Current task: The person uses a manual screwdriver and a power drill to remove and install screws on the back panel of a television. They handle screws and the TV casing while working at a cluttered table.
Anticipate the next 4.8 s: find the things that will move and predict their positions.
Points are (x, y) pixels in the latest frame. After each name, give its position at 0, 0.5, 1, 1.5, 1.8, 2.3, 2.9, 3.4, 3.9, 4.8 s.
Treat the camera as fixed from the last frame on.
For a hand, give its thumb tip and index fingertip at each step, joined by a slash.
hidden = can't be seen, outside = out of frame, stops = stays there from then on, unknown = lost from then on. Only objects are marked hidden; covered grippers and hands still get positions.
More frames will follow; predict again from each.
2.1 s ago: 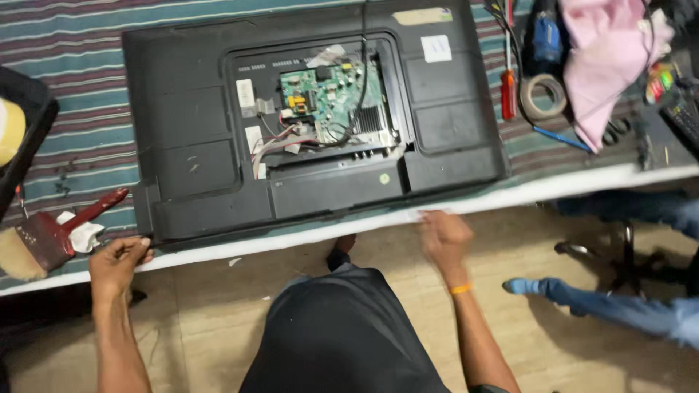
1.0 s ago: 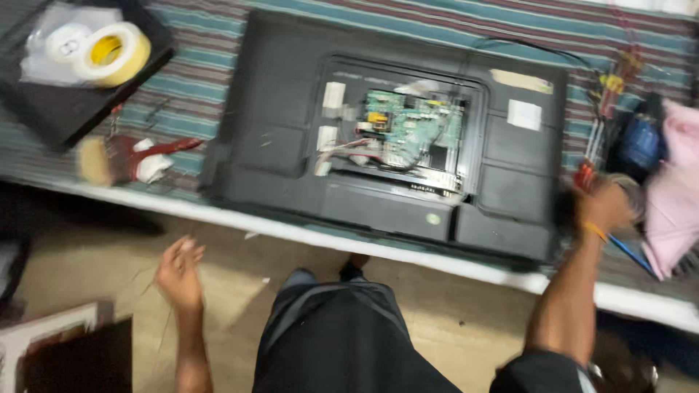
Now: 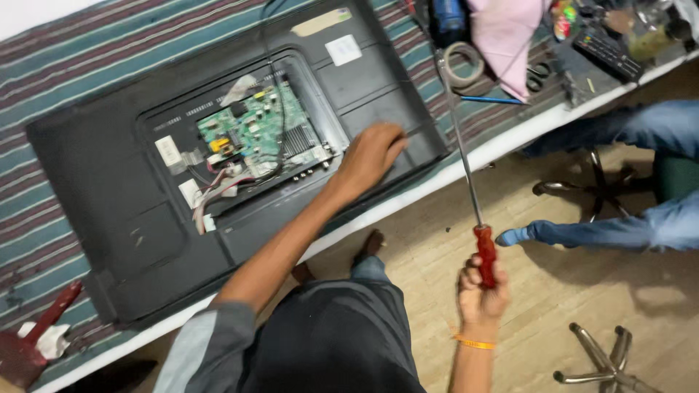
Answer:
long red-handled screwdriver: (471, 186) (546, 196) (517, 192) (517, 197) (518, 227) (525, 239) (538, 251) (542, 258) (511, 253) (471, 242)
small screw: hidden hidden hidden hidden (456, 149) (431, 170) (428, 190) (432, 198) (432, 180) (422, 165)
left hand: (402, 146)/(396, 141) (425, 91)/(426, 88) (422, 94)/(421, 86) (429, 97)/(423, 98) (450, 159)/(452, 153) (421, 171)/(426, 172) (426, 182)/(426, 190) (431, 189)/(429, 199) (428, 179)/(431, 180) (429, 180)/(427, 179)
right hand: (501, 266)/(494, 240) (535, 258)/(532, 246) (520, 253)/(518, 240) (523, 259)/(523, 245) (541, 275)/(546, 256) (562, 285)/(567, 261) (578, 293)/(581, 267) (577, 295)/(580, 271) (533, 297)/(539, 277) (487, 300)/(490, 281)

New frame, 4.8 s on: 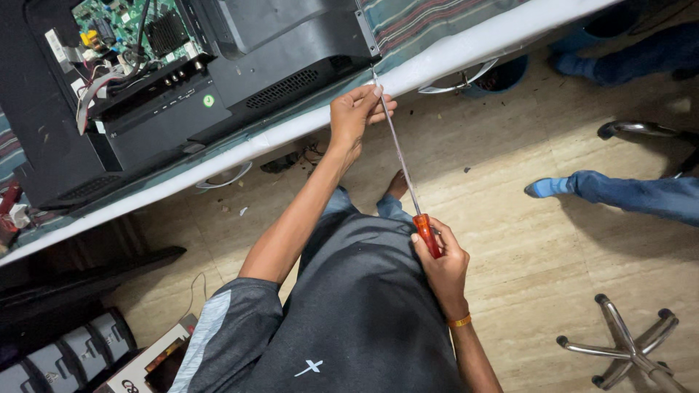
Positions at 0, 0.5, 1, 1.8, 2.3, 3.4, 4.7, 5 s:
long red-handled screwdriver: (405, 170) (407, 173) (407, 168) (403, 167) (405, 176) (408, 163) (439, 186) (395, 204)
left hand: (377, 88)/(382, 88) (378, 88)/(383, 88) (382, 103)/(390, 105) (398, 141)/(402, 148) (398, 141)/(410, 151) (399, 126)/(408, 133) outside (294, 94)/(304, 87)
right hand: (415, 236)/(426, 218) (416, 237)/(428, 219) (426, 231)/(424, 217) (424, 232)/(427, 219) (435, 231)/(432, 221) (426, 233)/(428, 213) (444, 248)/(456, 224) (429, 263)/(440, 240)

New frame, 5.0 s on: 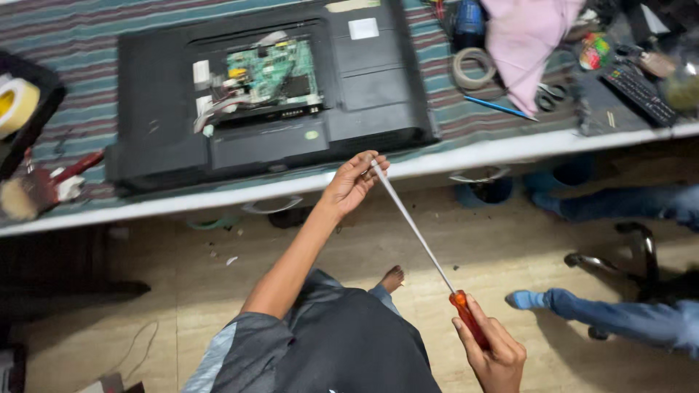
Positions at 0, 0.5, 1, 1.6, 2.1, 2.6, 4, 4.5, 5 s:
long red-handled screwdriver: (434, 260) (278, 286) (204, 285) (192, 275) (191, 281) (187, 278) (185, 291) (184, 311) (180, 270)
small dark screw: (372, 160) (220, 203) (182, 200) (186, 193) (188, 193) hidden (146, 214) (169, 224) hidden
left hand: (364, 157)/(373, 155) (213, 201)/(224, 201) (179, 198)/(191, 197) (183, 197)/(193, 194) (186, 193)/(197, 197) (185, 254)/(195, 257) (163, 221)/(183, 218) (162, 218)/(173, 217) (146, 181)/(156, 182)
right hand: (458, 320)/(473, 296) (302, 341)/(310, 314) (207, 343)/(224, 318) (179, 335)/(202, 311) (174, 337)/(194, 313) (200, 319)/(184, 328) (190, 350)/(206, 325) (199, 368)/(212, 342) (182, 333)/(197, 311)

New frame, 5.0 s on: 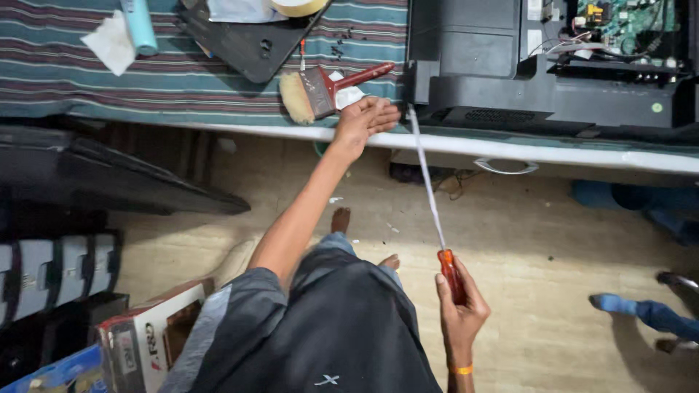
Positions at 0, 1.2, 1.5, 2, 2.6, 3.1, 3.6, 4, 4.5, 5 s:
long red-handled screwdriver: (435, 212) (410, 229) (407, 232) (407, 232) (404, 230) (402, 232) (405, 233) (402, 236) stops
left hand: (380, 103)/(385, 106) (408, 153)/(418, 156) (406, 152)/(415, 155) (407, 153)/(415, 157) (409, 194)/(419, 206) (412, 196)/(413, 207) (414, 201)/(409, 210) (409, 110)/(408, 105) (454, 92)/(461, 77) (456, 93)/(461, 82)
right hand: (441, 275)/(457, 257) (401, 287)/(418, 276) (399, 285)/(415, 274) (398, 286)/(413, 274) (418, 279)/(405, 269) (408, 286)/(402, 280) (408, 292)/(412, 285) (419, 287)/(404, 280) (390, 294)/(401, 293) (405, 291)/(398, 283)

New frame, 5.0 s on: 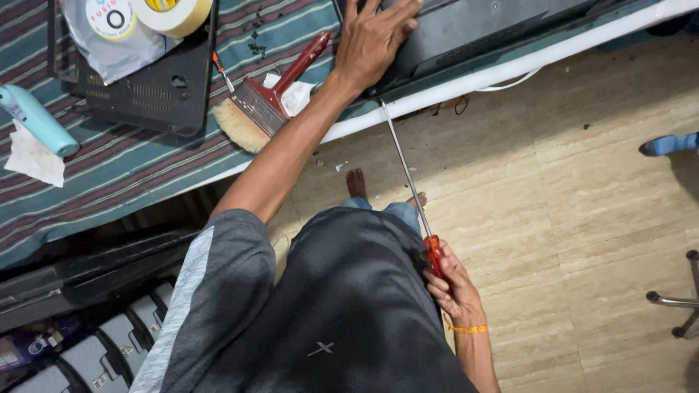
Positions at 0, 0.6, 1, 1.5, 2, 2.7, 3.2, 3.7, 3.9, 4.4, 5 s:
long red-handled screwdriver: (417, 200) (418, 199) (420, 195) (419, 193) (417, 202) (433, 188) (570, 222) (573, 226) (579, 232) (571, 204) (548, 194)
left hand: (415, 24)/(418, 2) (415, 24)/(418, 2) (416, 20)/outside (388, 6)/outside (365, 102)/(376, 104) (375, 126)/(361, 107) (425, 141)/(410, 150) outside outside (341, 100)/(355, 102) (286, 5)/(282, 13)
right hand: (442, 252)/(432, 244) (441, 245)/(430, 245) (443, 239)/(433, 238) (442, 230)/(425, 233) (443, 241)/(430, 235) (473, 246)/(473, 225) (501, 192)/(499, 185) (528, 198)/(526, 192) (536, 202)/(535, 200) (529, 178)/(542, 184) (507, 172)/(517, 177)

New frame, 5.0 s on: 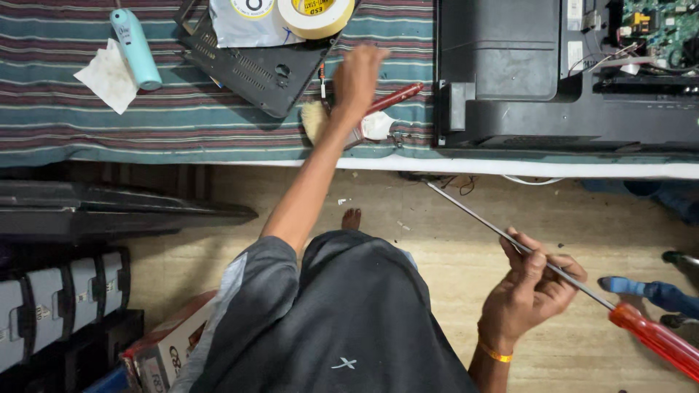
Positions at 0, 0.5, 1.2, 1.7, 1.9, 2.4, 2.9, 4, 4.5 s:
long red-handled screwdriver: (573, 282) (563, 279) (589, 259) (593, 259) (590, 259) (589, 252) (604, 197) (523, 86) (523, 90)
small black screw: hidden hidden (410, 135) (428, 148) (428, 153) (424, 156) (440, 150) (447, 143) (446, 143)
left hand: (386, 55)/(379, 59) (363, 83)/(358, 80) (400, 134)/(409, 129) (413, 145)/(421, 137) (416, 147)/(424, 139) (415, 149)/(421, 147) (414, 142)/(427, 149) (395, 156)/(402, 168) (410, 138)/(413, 147)
right hand: (541, 252)/(548, 260) (533, 252)/(541, 258) (568, 236)/(577, 246) (564, 231)/(574, 241) (558, 229)/(569, 239) (540, 222)/(554, 229) (542, 167)/(554, 175) (500, 92)/(506, 92) (493, 85)/(506, 87)

